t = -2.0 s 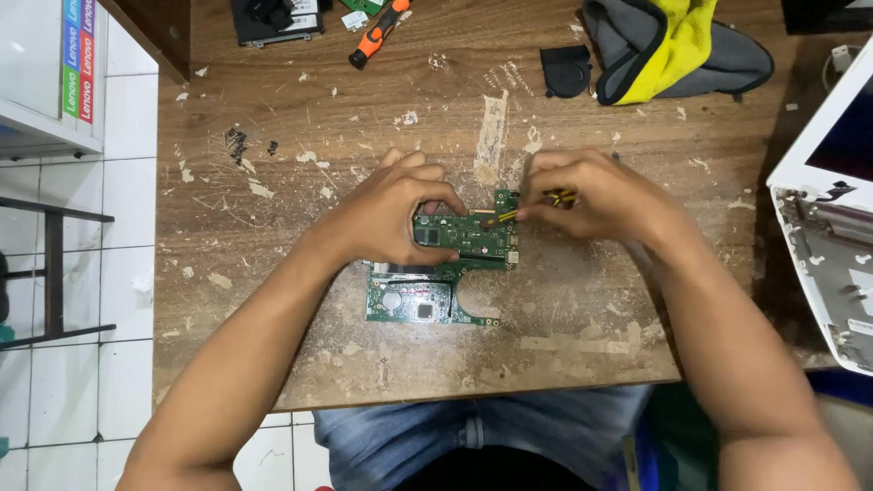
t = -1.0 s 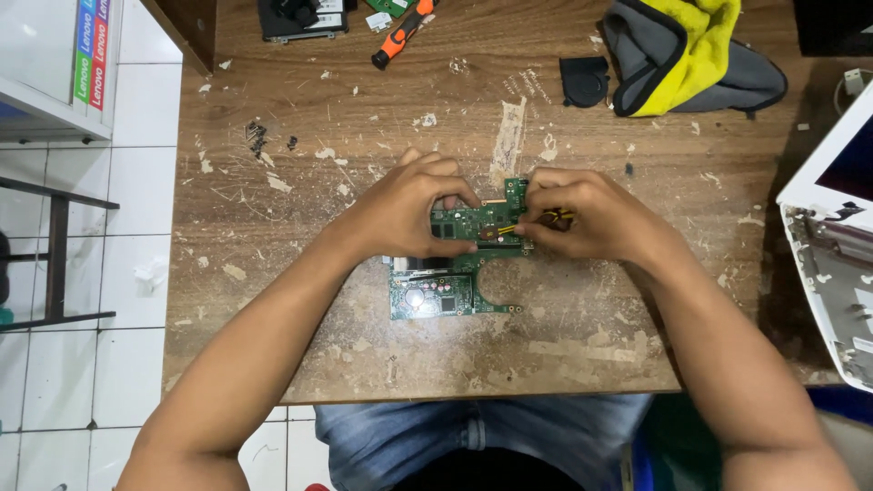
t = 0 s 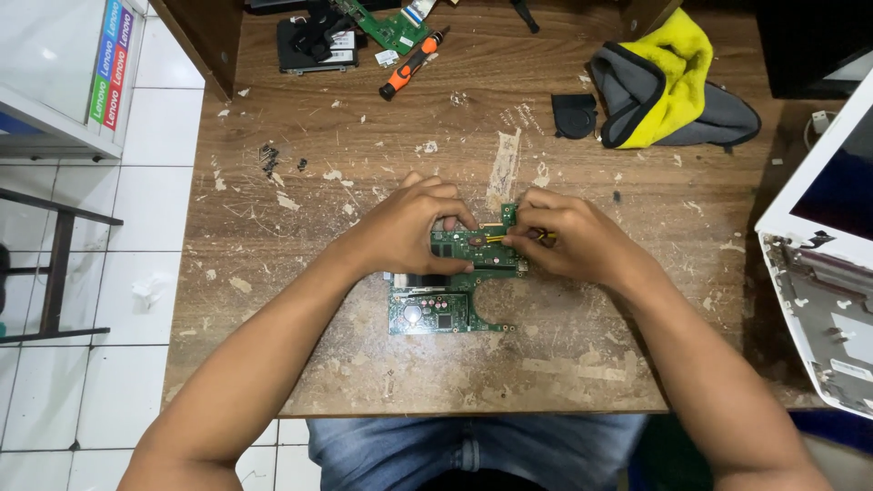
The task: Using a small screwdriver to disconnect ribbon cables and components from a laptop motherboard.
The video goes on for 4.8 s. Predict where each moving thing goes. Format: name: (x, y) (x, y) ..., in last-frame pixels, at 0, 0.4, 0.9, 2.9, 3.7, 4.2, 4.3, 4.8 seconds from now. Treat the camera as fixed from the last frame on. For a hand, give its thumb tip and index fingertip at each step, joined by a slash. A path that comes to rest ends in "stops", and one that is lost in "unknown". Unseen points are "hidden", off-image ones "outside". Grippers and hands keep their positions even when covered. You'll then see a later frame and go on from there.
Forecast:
right hand: (511, 242)/(521, 242) (514, 243)/(519, 242) (508, 244)/(512, 244) (521, 239)/(522, 242) (524, 240)/(533, 232) (512, 240)/(514, 236) (512, 239)/(512, 236) (497, 245)/(496, 242)

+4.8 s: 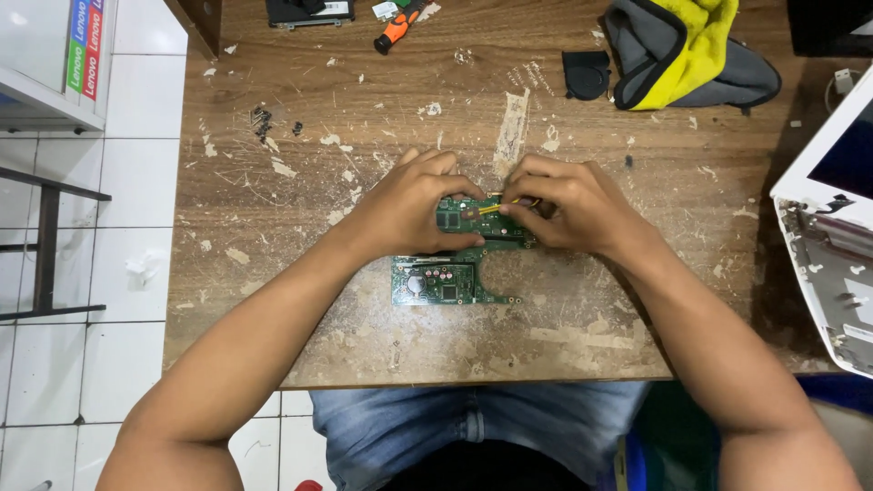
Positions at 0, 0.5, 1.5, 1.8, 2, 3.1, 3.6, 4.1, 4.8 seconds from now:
yellow-handled small brush: (521, 205) (522, 207) (541, 189) (534, 197) (535, 196) (538, 194) (530, 188) (538, 183) (537, 185)
right hand: (504, 211)/(503, 207) (506, 213)/(506, 210) (526, 199)/(528, 197) (516, 200)/(516, 199) (519, 200)/(519, 197) (525, 199)/(519, 193) (516, 195)/(516, 187) (531, 199)/(532, 179) (533, 189)/(533, 188)

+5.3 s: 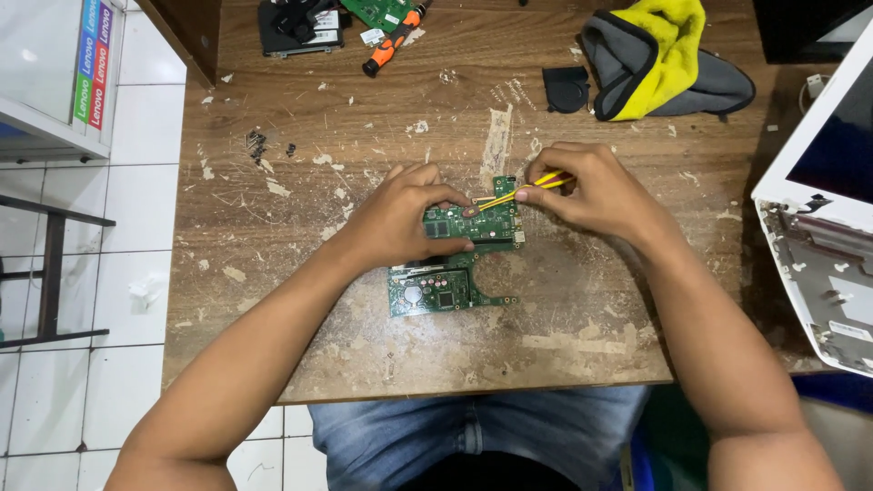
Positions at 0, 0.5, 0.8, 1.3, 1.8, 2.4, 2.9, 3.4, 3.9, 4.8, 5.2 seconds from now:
green laptop motherboard: (450, 252) (450, 254) (450, 253) (450, 252) (450, 251) (451, 253) (444, 267) (440, 275) (441, 271) (448, 269) (448, 270)
yellow-handled small brush: (520, 192) (513, 197) (509, 202) (510, 202) (505, 207) (514, 194) (507, 213) (507, 223) (505, 221) (512, 216) (506, 225)
left hand: (465, 250)/(459, 209) (464, 248)/(459, 208) (464, 248)/(458, 208) (463, 248)/(459, 207) (466, 248)/(461, 206) (464, 244)/(464, 204) (437, 218)/(461, 207) (440, 210)/(458, 208) (443, 203)/(450, 200) (474, 258)/(455, 193) (474, 275)/(472, 210)
right hand: (525, 206)/(537, 198) (516, 211)/(530, 205) (509, 206)/(525, 198) (508, 207)/(524, 198) (504, 209)/(521, 200) (517, 203)/(535, 192) (507, 218)/(524, 209) (505, 227)/(522, 217) (503, 223)/(522, 215) (508, 226)/(532, 214) (499, 233)/(517, 219)

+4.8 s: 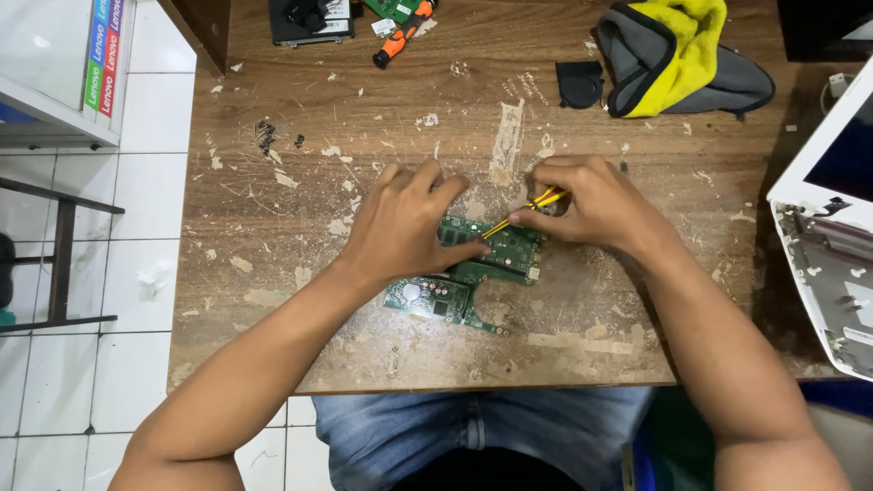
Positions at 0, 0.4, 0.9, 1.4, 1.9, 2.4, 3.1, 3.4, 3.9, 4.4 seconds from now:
yellow-handled small brush: (522, 213) (517, 221) (535, 203) (528, 202) (530, 215) (525, 222) (525, 225) (533, 228) stops
left hand: (483, 254)/(466, 187) (483, 271)/(483, 205) (462, 300)/(488, 195) (450, 264)/(484, 187) (450, 250)/(472, 212) (450, 247)/(464, 217) (464, 241)/(459, 216) (470, 242)/(465, 230) (468, 237)/(465, 228) (471, 234)/(466, 222)
right hand: (518, 222)/(543, 210) (508, 229)/(528, 215) (513, 209)/(545, 192) (513, 209)/(543, 198) (514, 222)/(550, 217) (510, 229)/(550, 228) (516, 234)/(535, 227) (505, 150)/(519, 145) unknown

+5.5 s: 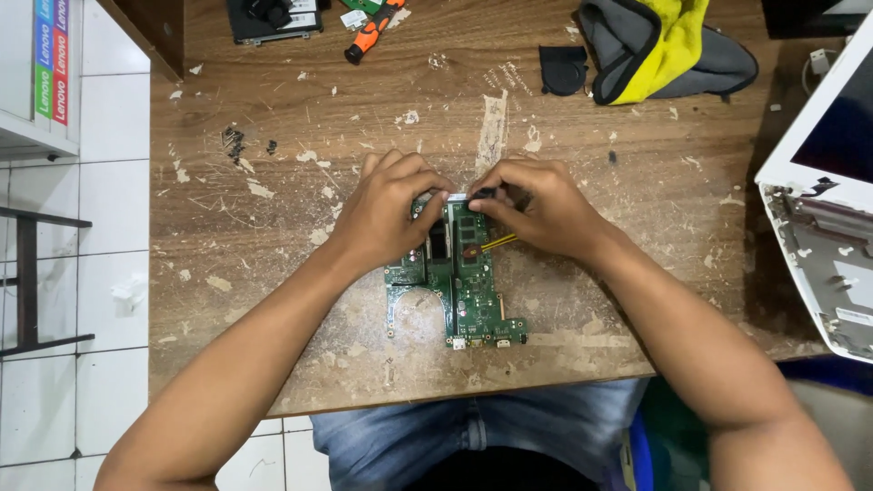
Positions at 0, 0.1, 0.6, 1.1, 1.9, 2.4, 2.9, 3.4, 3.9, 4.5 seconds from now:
black pry tool: (494, 195) (495, 190) (477, 221) (477, 209) (489, 196) (499, 180) (497, 188) (501, 188) (500, 205) (511, 191)
right hand: (476, 204)/(478, 199) (478, 198)/(482, 195) (469, 217)/(467, 219) (465, 213)/(468, 213) (475, 205)/(476, 202) (485, 194)/(487, 189) (484, 198)/(483, 192) (487, 205)/(487, 199) (484, 219)/(481, 214) (494, 209)/(496, 203)

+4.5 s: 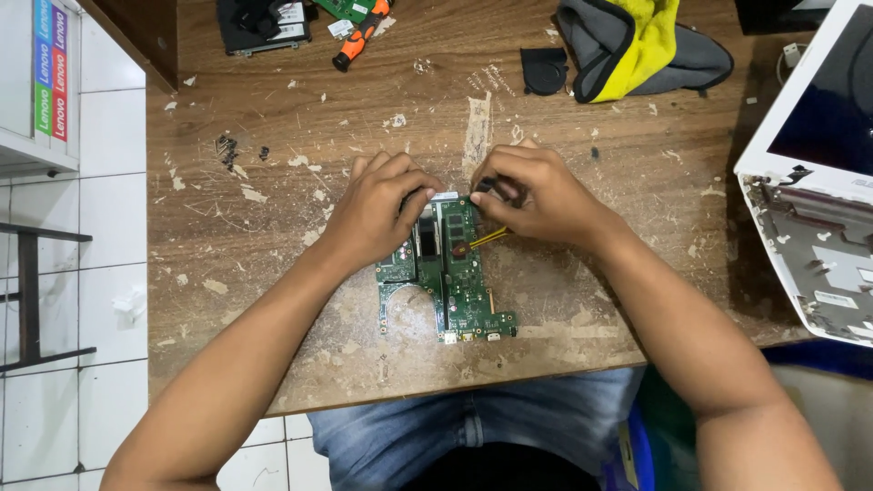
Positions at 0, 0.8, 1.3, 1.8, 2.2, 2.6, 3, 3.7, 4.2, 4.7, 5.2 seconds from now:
yellow-handled small brush: (517, 226) (517, 226) (521, 218) (538, 191) (540, 184) (538, 187) (516, 212) (505, 201) stops
black pry tool: (495, 187) (486, 199) (475, 201) (502, 140) (508, 142) (528, 174) (507, 179) (505, 153) (492, 170) (503, 160) (499, 173)
left hand: (429, 193)/(434, 194) (430, 195)/(434, 194) (437, 207)/(438, 195) (436, 207)/(439, 194) (434, 204)/(438, 195) (433, 203)/(437, 196) (434, 203)/(437, 195) (429, 198)/(433, 191) (437, 204)/(439, 186) (430, 186)/(430, 176) (427, 192)/(433, 187)
right hand: (480, 205)/(481, 199) (474, 218)/(469, 211) (468, 217)/(467, 206) (488, 154)/(498, 149) (506, 158)/(503, 155) (529, 207)/(535, 189) (500, 190)/(513, 202) (509, 154)/(488, 166) (479, 171)/(459, 177) (492, 165)/(475, 168) (493, 174)/(472, 181)

